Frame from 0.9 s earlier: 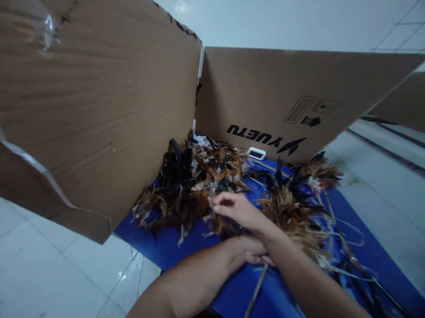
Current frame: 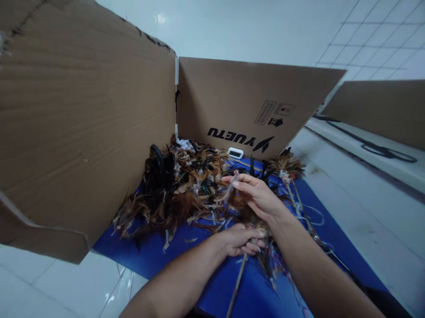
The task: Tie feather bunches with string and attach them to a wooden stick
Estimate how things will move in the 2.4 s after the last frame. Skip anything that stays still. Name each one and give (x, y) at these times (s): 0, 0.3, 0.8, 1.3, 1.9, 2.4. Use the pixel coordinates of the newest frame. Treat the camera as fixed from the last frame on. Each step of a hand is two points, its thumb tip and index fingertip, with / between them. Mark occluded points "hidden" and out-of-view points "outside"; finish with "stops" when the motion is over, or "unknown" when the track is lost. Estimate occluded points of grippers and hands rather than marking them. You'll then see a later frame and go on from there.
small brown feather bunch: (230, 193) (230, 196) (261, 210) (259, 216) (254, 217) (259, 211)
right hand: (234, 183)/(233, 182) (236, 182)/(231, 181) (261, 202)/(254, 201) (266, 222)/(267, 231) (259, 222)/(257, 225) (271, 203)/(269, 199)

